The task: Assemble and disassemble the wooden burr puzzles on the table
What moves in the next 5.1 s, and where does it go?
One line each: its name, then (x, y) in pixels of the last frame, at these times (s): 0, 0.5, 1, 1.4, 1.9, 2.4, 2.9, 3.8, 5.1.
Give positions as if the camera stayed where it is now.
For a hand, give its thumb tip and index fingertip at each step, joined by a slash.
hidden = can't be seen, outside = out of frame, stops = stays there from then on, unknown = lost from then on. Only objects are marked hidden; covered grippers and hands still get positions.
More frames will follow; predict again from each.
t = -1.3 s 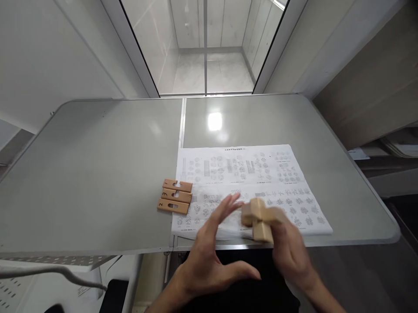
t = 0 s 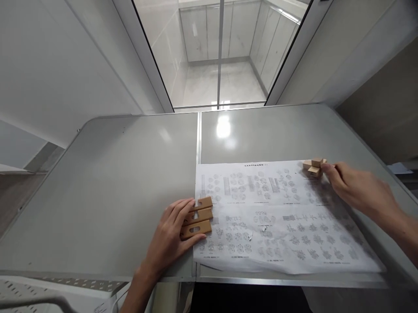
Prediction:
notched wooden slat marked 1: (199, 204) (211, 204) (254, 197) (254, 196) (252, 197) (234, 201) (227, 200) (241, 209) (247, 209)
notched wooden slat marked 3: (197, 217) (211, 216) (255, 209) (256, 208) (255, 208) (251, 211) (267, 201) (286, 214) hidden
slotted wooden slat marked 2: (195, 230) (210, 229) (255, 222) (256, 222) (253, 226) (253, 226) (253, 226) (253, 226) (247, 221)
left hand: (202, 232)/(197, 202) (218, 230)/(210, 202) (263, 227)/(253, 194) (241, 204)/(241, 194) (242, 201)/(240, 201) (227, 206)/(224, 210) (221, 203)/(219, 207) (230, 207)/(225, 211) (252, 226)/(253, 208)
right hand: (325, 168)/(331, 180) (312, 231)/(308, 225) (295, 236)/(290, 238) (286, 232)/(280, 231) (269, 223)/(263, 215) (256, 210)/(256, 208) (266, 204)/(269, 222) (289, 215)/(286, 235) unknown

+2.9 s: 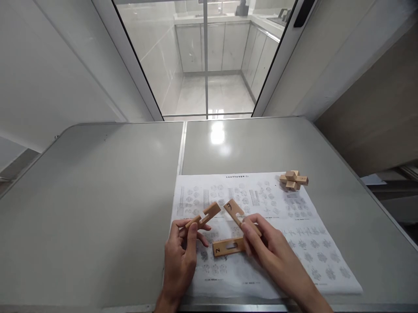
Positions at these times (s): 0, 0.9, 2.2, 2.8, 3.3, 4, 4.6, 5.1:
notched wooden slat marked 1: (202, 218) (218, 228) stops
notched wooden slat marked 3: (242, 220) (261, 234) hidden hidden hidden (234, 251) (236, 253) (239, 253)
slotted wooden slat marked 2: (231, 247) (231, 247) (222, 242) (227, 245) (229, 248) (237, 254) (239, 256) (242, 256)
left hand: (196, 222)/(196, 225) (208, 224)/(203, 230) (225, 249)/(230, 227) (228, 257)/(234, 230) (227, 260)/(231, 232) (231, 271)/(244, 245) (231, 271)/(244, 255) (235, 272)/(251, 254)
right hand: (240, 224)/(244, 243) (263, 237)/(262, 257) unknown

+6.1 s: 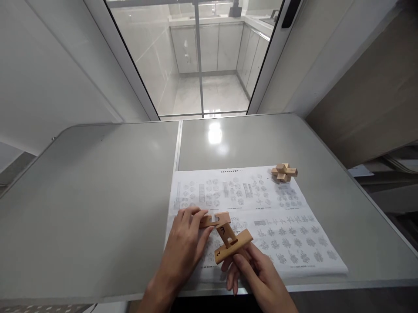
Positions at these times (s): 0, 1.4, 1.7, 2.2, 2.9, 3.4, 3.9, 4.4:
notched wooden slat marked 1: (214, 220) (228, 258) (229, 261) (229, 269) (220, 265) (232, 249) (236, 243) (233, 253)
notched wooden slat marked 3: (233, 244) (227, 255) (229, 258) (229, 261) (222, 258) (225, 245) stops
slotted wooden slat marked 2: (234, 246) (217, 261) (218, 262) (218, 266) (214, 263) (226, 253) (231, 245) (231, 250)
left hand: (207, 226)/(209, 213) (235, 225)/(242, 232) (239, 229)/(245, 236) (239, 236)/(241, 245) (228, 237)/(230, 237) (223, 278)/(225, 266) (225, 262)/(230, 274) (248, 287)/(230, 223)
right hand: (234, 251)/(224, 259) (227, 265)/(219, 273) (228, 268)/(219, 276) (226, 270)/(210, 271) (225, 266)/(216, 269) (232, 259)/(229, 267) (230, 256)/(233, 266) (237, 258)/(241, 273)

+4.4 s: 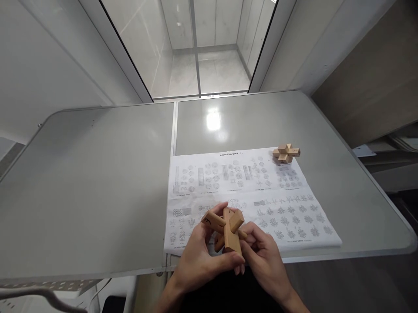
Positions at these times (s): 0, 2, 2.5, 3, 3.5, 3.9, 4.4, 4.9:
notched wooden slat marked 1: (231, 232) hidden (305, 181) stops
notched wooden slat marked 3: (224, 224) hidden (300, 179) stops
slotted wooden slat marked 2: (229, 230) hidden (302, 180) stops
left hand: (245, 262)/(228, 204) (225, 231)/(230, 226) (230, 232)/(233, 228) (215, 205)/(218, 202) (217, 208)/(221, 206) stops

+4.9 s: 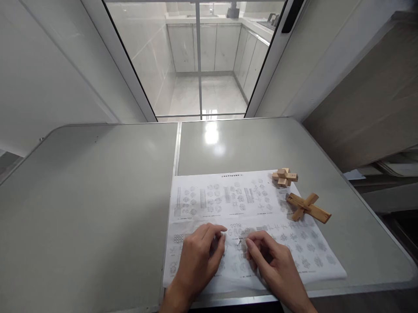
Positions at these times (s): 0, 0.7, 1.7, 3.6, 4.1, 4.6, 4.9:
light wooden burr puzzle: (284, 177) (284, 177) (284, 177) (284, 176) (252, 179) (220, 190) (219, 190)
left hand: (223, 236)/(227, 234) (223, 237)/(227, 233) (223, 237)/(228, 233) (222, 237)/(227, 234) (224, 237)/(228, 234) (219, 194)/(224, 185) (224, 205)/(219, 179)
right hand: (247, 241)/(246, 249) (247, 241)/(245, 249) (247, 241)/(246, 249) (262, 192)/(275, 174) (254, 195)/(255, 189) (231, 211)/(230, 208) (229, 209)/(234, 196)

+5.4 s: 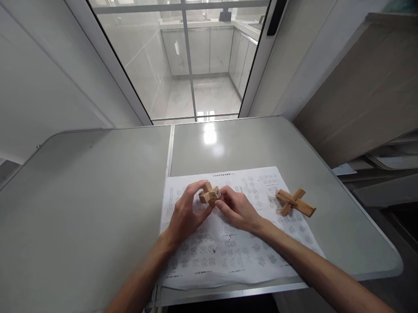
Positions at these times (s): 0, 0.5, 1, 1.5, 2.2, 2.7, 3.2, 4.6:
light wooden burr puzzle: (210, 195) (210, 194) (211, 196) (210, 194) (210, 200) (209, 205) stops
left hand: (212, 202)/(207, 183) (218, 213)/(203, 178) (212, 203)/(214, 190) (215, 202)/(212, 193) (217, 210)/(209, 195) (218, 219)/(210, 199) (220, 214)/(208, 196) (220, 218)/(209, 196)
right hand: (215, 202)/(219, 203) (217, 201)/(216, 200) (216, 204)/(215, 199) (215, 201)/(217, 205) (215, 206)/(222, 214) (218, 209)/(226, 217) (220, 206)/(218, 208) (220, 208)/(223, 216)

